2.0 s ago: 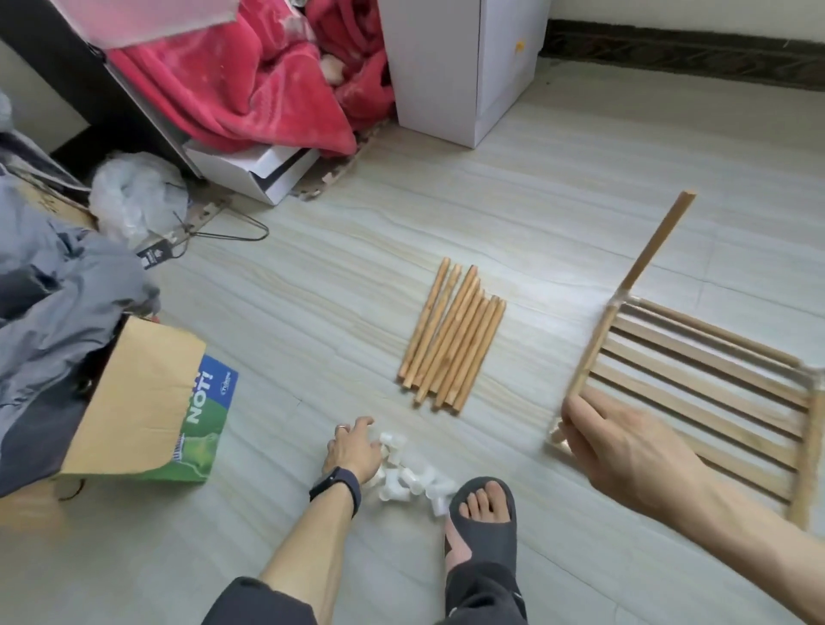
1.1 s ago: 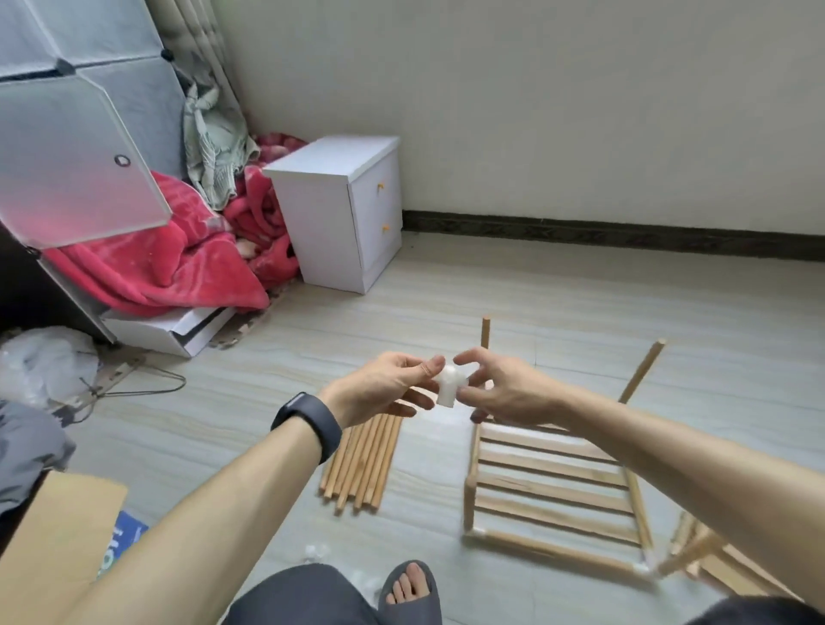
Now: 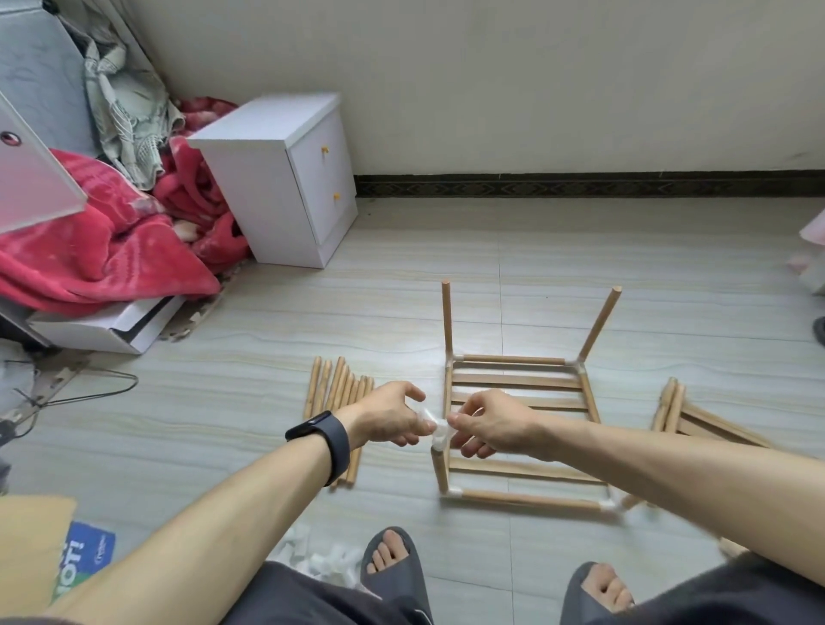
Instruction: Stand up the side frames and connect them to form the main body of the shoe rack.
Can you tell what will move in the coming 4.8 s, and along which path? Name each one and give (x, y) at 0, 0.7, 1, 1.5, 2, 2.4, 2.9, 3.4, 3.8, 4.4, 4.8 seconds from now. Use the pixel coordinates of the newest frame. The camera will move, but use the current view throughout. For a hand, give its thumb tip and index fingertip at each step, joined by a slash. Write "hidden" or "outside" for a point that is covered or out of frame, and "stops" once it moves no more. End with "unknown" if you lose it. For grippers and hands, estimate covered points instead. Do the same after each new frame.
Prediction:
wooden slatted rack frame with upright posts: (522, 419) (522, 419) (522, 419) (522, 419) (528, 418) (527, 410) (518, 409) (518, 409) (512, 405) (517, 404) (526, 426)
white plastic corner connector: hidden hidden hidden hidden hidden hidden hidden hidden (297, 537) (300, 531) (384, 376)
left hand: (435, 427)/(426, 397) (433, 429)/(436, 406) (434, 425)/(444, 399) (461, 393)/(454, 384) (472, 434)/(445, 453) (470, 435)/(449, 458) (407, 356)/(434, 370) (302, 541)/(295, 524) (298, 580)/(308, 547) (279, 557)/(304, 535) (364, 383)/(368, 353)
right hand: (447, 413)/(455, 430) (446, 432)/(459, 455) (446, 436)/(459, 461) (556, 366)/(560, 386) (635, 439)/(647, 460) (629, 442)/(649, 469) (569, 435)/(574, 430) (400, 448)/(400, 411) (406, 446)/(419, 449) (415, 439)/(426, 444) (426, 382)/(425, 368)

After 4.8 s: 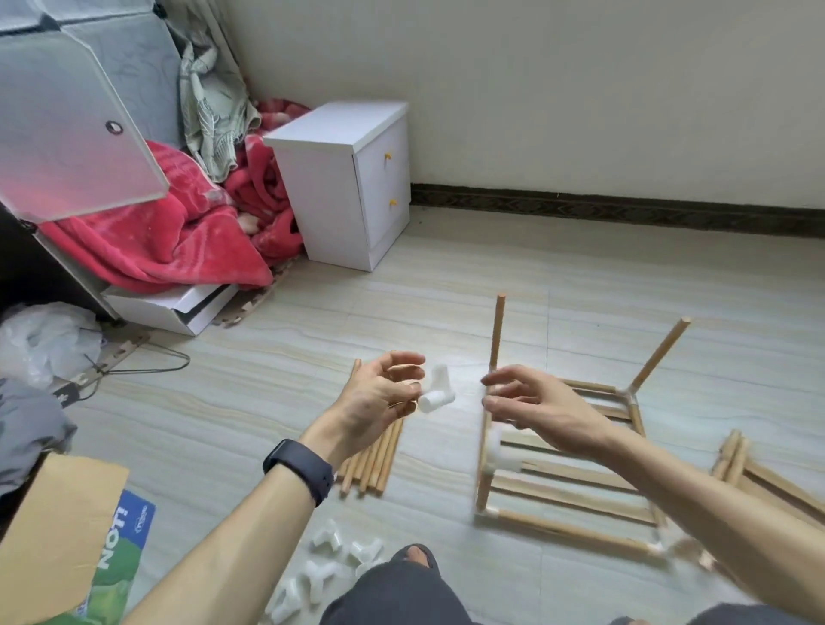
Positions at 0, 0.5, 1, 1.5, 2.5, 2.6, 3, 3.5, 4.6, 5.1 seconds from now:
wooden slatted rack frame with upright posts: (567, 457) (567, 457) (567, 457) (567, 457) (573, 455) (575, 455) (576, 453) (575, 453) (582, 450) (581, 440)
white plastic corner connector: (492, 432) (492, 432) hidden hidden (514, 439) (518, 439) (518, 443) (516, 443) (501, 444) (494, 426)
white plastic corner connector: (437, 390) (674, 368) (684, 387) (671, 401) (767, 494) (768, 491) (761, 491) (756, 483) (751, 494) (734, 501)
left hand: (416, 395)/(423, 365) (691, 389)/(700, 364) (683, 362)/(699, 409) (686, 373)/(680, 434) (497, 430)/(518, 439) (503, 431)/(520, 440) (502, 431)/(521, 441) (501, 428)/(522, 436) (503, 404)/(508, 427) (500, 408)/(497, 428)
right hand: (482, 404)/(481, 388) (745, 377)/(712, 372) (772, 385)/(758, 371) (731, 411)/(708, 391) (796, 495)/(785, 486) (802, 496)/(786, 484) (796, 487)/(770, 480) (785, 475)/(784, 494) (783, 460)/(730, 484) (726, 489)/(730, 505)

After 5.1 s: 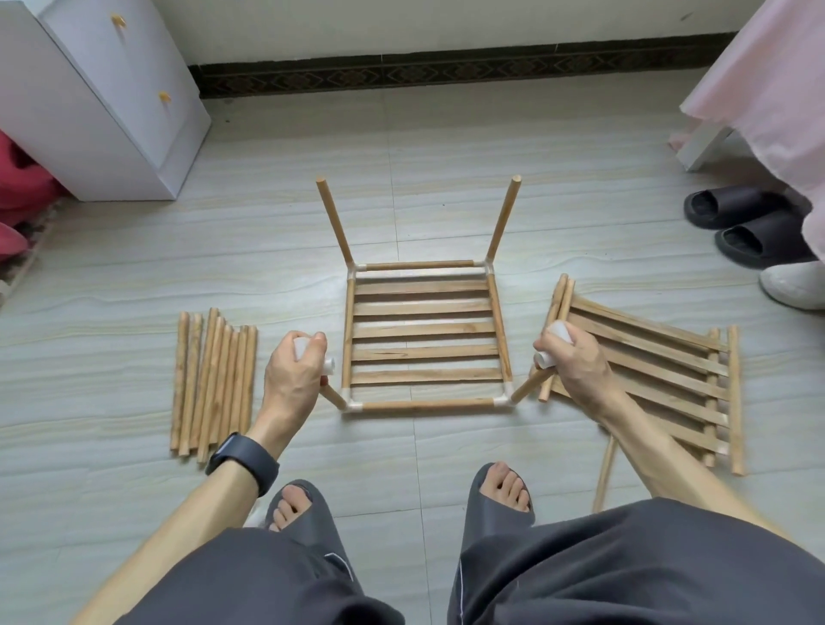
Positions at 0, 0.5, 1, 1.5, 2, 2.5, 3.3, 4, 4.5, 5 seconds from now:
wooden slatted rack frame with upright posts: (425, 331) (426, 336) (414, 335) (414, 335) (404, 328) (397, 330) (431, 330) (381, 335) (387, 340) (386, 340)
white plastic corner connector: (313, 354) (312, 355) (313, 357) (294, 343) (301, 342) (362, 386) (457, 405) (515, 317) (516, 323) (532, 311)
white plastic corner connector: (553, 344) (549, 335) (446, 161) stops
white plastic corner connector: hidden hidden hidden hidden hidden (228, 500) (316, 252) (269, 342) (283, 353) (290, 349)
left hand: (318, 331)/(320, 354) (318, 330)/(321, 352) (248, 343)/(275, 355) (199, 493)/(202, 478) (247, 521)/(247, 495) (234, 502)/(229, 487) (317, 255)/(318, 248) (290, 342)/(276, 334) (293, 347)/(284, 344) (301, 344)/(292, 343)
right hand: (535, 342)/(543, 354) (541, 326)/(545, 347) (433, 334)/(449, 339) (270, 358)/(302, 351) (288, 361)/(305, 365) (341, 409)/(361, 391) (448, 394)/(456, 394) (487, 349)/(520, 293) (513, 342)/(506, 306) (528, 325)/(527, 305)

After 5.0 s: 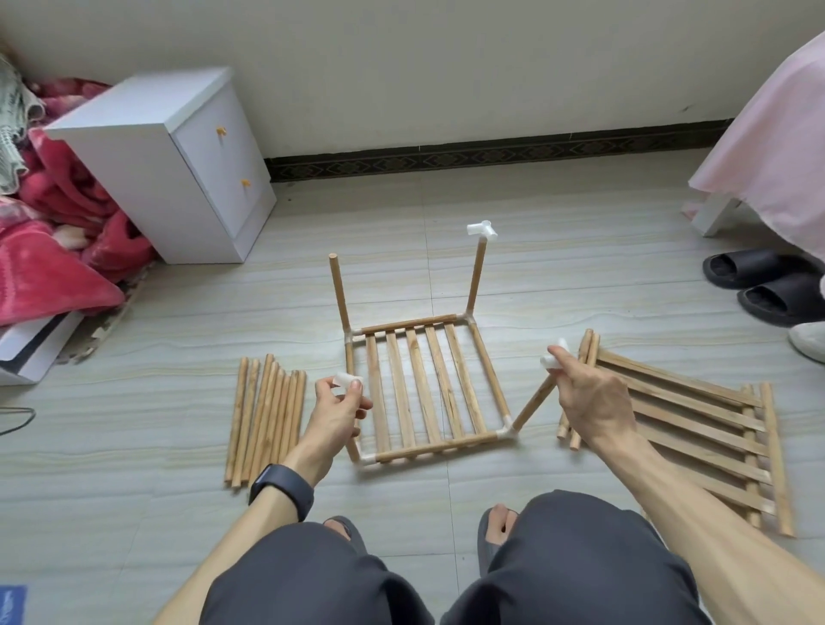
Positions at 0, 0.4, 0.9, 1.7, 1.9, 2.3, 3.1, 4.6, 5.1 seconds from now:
white plastic corner connector: (346, 383) (329, 386) (342, 387) (325, 409) (328, 408) stops
left hand: (355, 379)/(346, 380) (332, 373)/(335, 379) (334, 371)/(348, 382) (316, 400)/(320, 400) (325, 406)/(329, 408) (326, 408)/(332, 407) (263, 546)/(263, 538) (315, 267)/(343, 296) (330, 305)/(343, 319)
right hand: (552, 368)/(551, 349) (549, 380)/(550, 349) (351, 376)/(351, 377) (328, 411)/(348, 407) (330, 412)/(350, 409) (336, 414)/(352, 412) (315, 420)/(324, 385) (354, 308)/(359, 291) (358, 294)/(359, 298)

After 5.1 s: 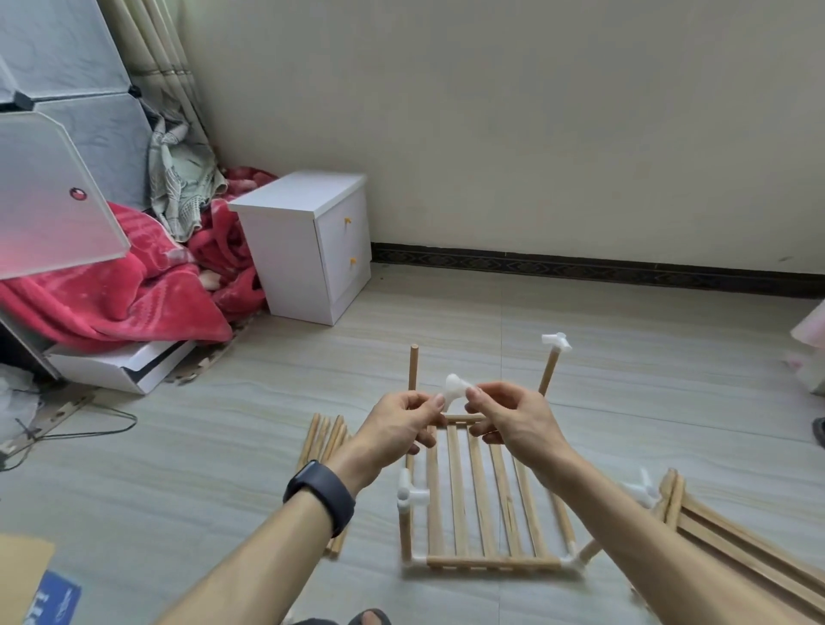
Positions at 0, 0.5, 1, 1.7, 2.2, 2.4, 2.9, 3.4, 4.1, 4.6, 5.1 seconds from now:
white plastic corner connector: (642, 490) (642, 490) (642, 490) (642, 490) (642, 490) (642, 490) (638, 497) (634, 505) (641, 507) (640, 512) (647, 517)
white plastic corner connector: (454, 389) (440, 371) (425, 337) (407, 350) (404, 350) (430, 344) stops
left hand: (441, 392)/(447, 406) (423, 369)/(422, 373) (399, 346)/(407, 340) (407, 336)/(412, 345) (397, 336)/(407, 344) (396, 355)/(397, 354) (472, 486)/(466, 484) (425, 480)/(419, 495) (412, 496)/(418, 471) stops
right hand: (469, 387)/(465, 390) (451, 361)/(446, 362) (436, 330)/(433, 333) (413, 338)/(414, 347) (409, 338)/(412, 345) (447, 343)/(450, 340) (618, 464)/(630, 449) (635, 516)/(626, 512) (638, 518)/(626, 507) (637, 522)/(624, 515) (641, 527)/(628, 520)

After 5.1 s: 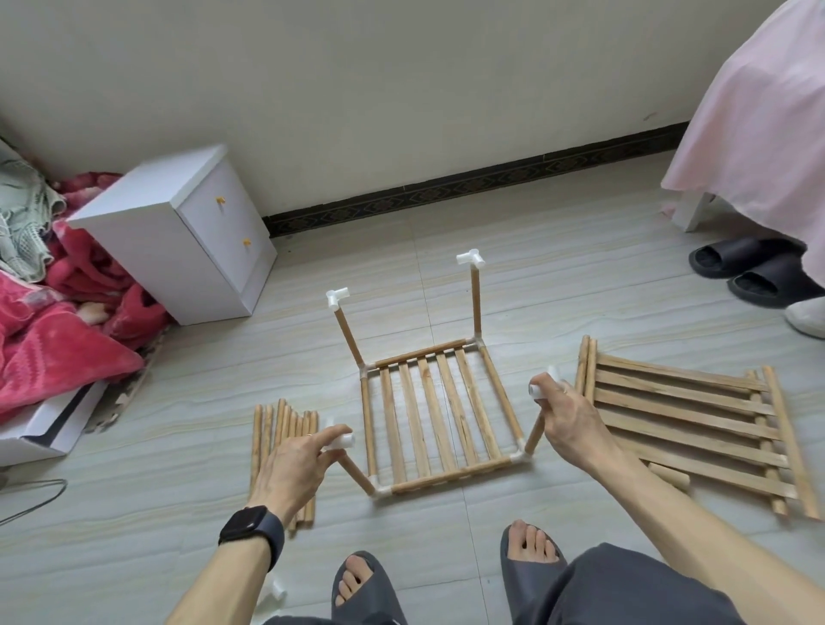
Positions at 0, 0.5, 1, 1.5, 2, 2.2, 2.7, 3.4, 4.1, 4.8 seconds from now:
wooden slatted rack frame with upright posts: (434, 415) (434, 415) (430, 415) (430, 415) (418, 406) (420, 406) (418, 406) (421, 407) (434, 401) (440, 400)
white plastic corner connector: (543, 385) (536, 389) (539, 383) (503, 378) stops
white plastic corner connector: (338, 437) (339, 437) (340, 435) (340, 435) hidden hidden hidden hidden (375, 422) (483, 418)
white plastic corner connector: (275, 593) (275, 593) (275, 593) (275, 593) outside hidden hidden hidden hidden hidden
wooden dowel rod: (255, 448) (255, 448) (255, 448) (255, 448) (255, 448) (255, 448) (255, 448) (265, 459) (258, 477) (267, 350)
left hand: (341, 445)/(349, 421) (340, 443)/(347, 418) (341, 446)/(335, 401) (270, 586)/(255, 544) outside/(227, 624) outside/(218, 624) outside (254, 519)/(243, 514) (225, 519)/(236, 531) (216, 429)/(242, 429)
right hand: (546, 395)/(533, 393) (542, 401)/(530, 403) (542, 398)/(525, 389) (338, 434)/(335, 406) (324, 449)/(319, 434) (336, 453)/(330, 425) (325, 450)/(334, 433) (333, 451)/(335, 443) (347, 433)/(370, 442) (463, 445)/(475, 453)

